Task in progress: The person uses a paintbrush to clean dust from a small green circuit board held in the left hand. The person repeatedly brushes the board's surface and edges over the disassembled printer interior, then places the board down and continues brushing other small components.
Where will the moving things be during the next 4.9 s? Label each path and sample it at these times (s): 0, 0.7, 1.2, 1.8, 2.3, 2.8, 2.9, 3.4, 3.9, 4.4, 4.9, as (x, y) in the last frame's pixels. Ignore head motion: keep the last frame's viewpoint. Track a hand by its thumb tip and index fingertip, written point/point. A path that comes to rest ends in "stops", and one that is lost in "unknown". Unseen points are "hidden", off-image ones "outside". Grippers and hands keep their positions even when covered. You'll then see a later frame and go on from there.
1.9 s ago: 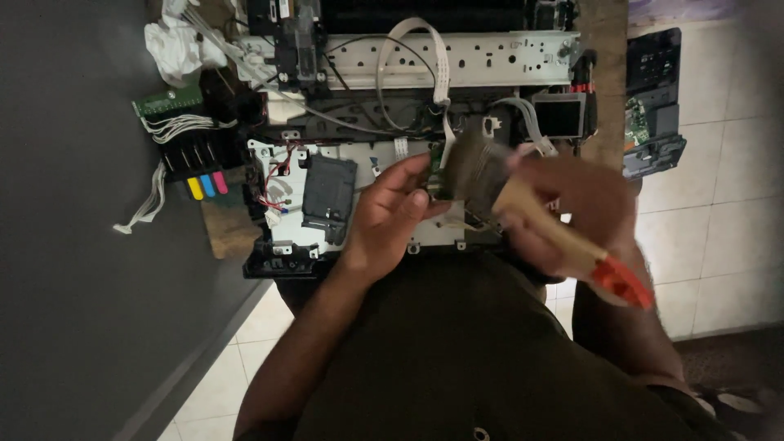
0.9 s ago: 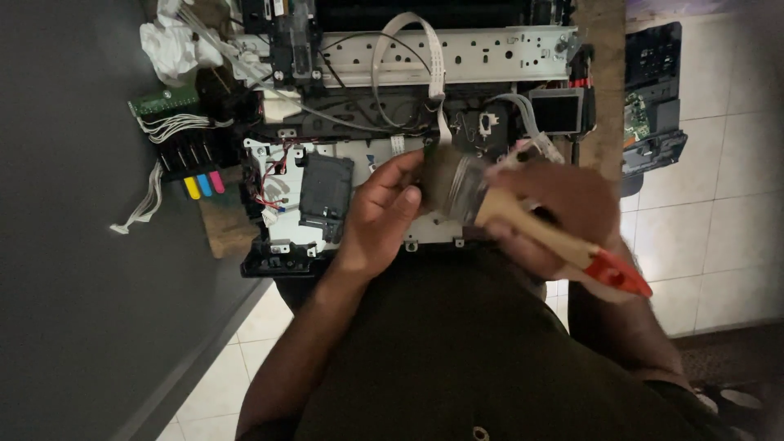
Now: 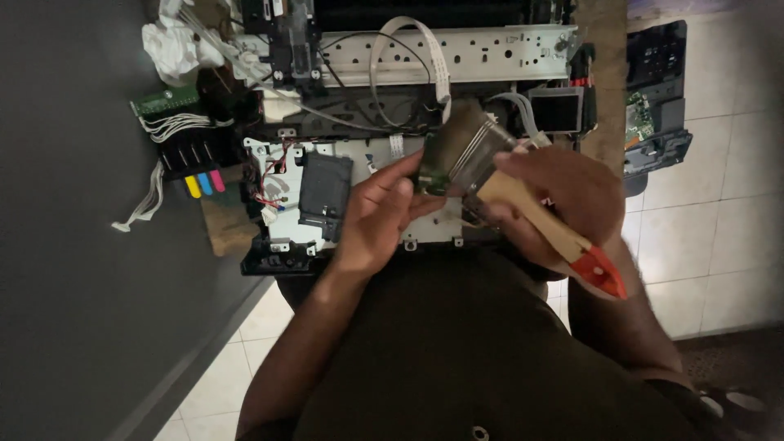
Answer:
wooden paintbrush with red tip: (518, 200) (510, 233) (523, 219) (516, 226) (517, 231) (519, 230) (517, 214) (516, 232) (515, 237) (518, 233) (522, 227)
right hand: (477, 228)/(473, 196) (483, 242)/(467, 215) (503, 214)/(491, 201) (492, 230)/(479, 208) (488, 244)/(472, 229) (486, 223)/(485, 198) (485, 224)/(483, 200) (484, 240)/(475, 224) (486, 246)/(481, 229) (470, 228)/(476, 204) (492, 220)/(486, 189)

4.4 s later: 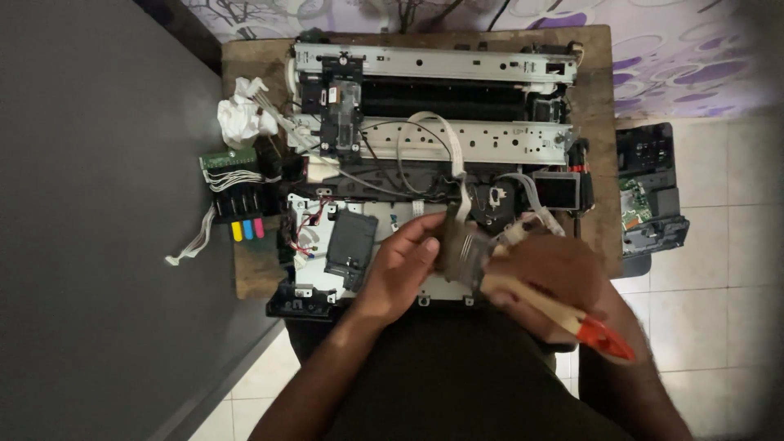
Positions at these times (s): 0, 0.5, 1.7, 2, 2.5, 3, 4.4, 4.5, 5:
wooden paintbrush with red tip: (522, 292) (526, 288) (520, 273) (526, 266) (533, 269) (538, 273) (527, 262) (526, 301) (530, 284)
right hand: (479, 284)/(485, 263) (499, 280)/(494, 251) (496, 284)/(490, 266) (502, 286)/(493, 262) (500, 285)/(495, 264) (511, 279)/(504, 263) (505, 274)/(504, 256) (500, 282)/(497, 268) (498, 272)/(497, 268)

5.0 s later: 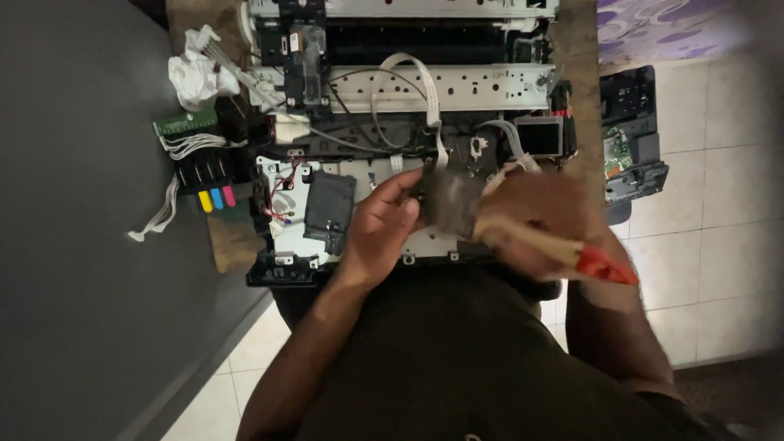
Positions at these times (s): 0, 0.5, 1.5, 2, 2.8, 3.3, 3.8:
wooden paintbrush with red tip: (517, 233) (516, 214) (522, 232) (517, 238) (526, 231) (541, 206) (583, 188)
left hand: (413, 200)/(424, 165) (412, 200)/(424, 166) (409, 199)/(425, 167) (402, 196)/(416, 164) (403, 199)/(417, 167) (411, 201)/(428, 172) (431, 223)/(435, 172)
right hand: (485, 223)/(483, 219) (488, 222)/(479, 203) (485, 233)/(481, 214) (481, 229)/(470, 218) (501, 229)/(491, 217) (518, 228)/(521, 218) (558, 184)/(570, 164)

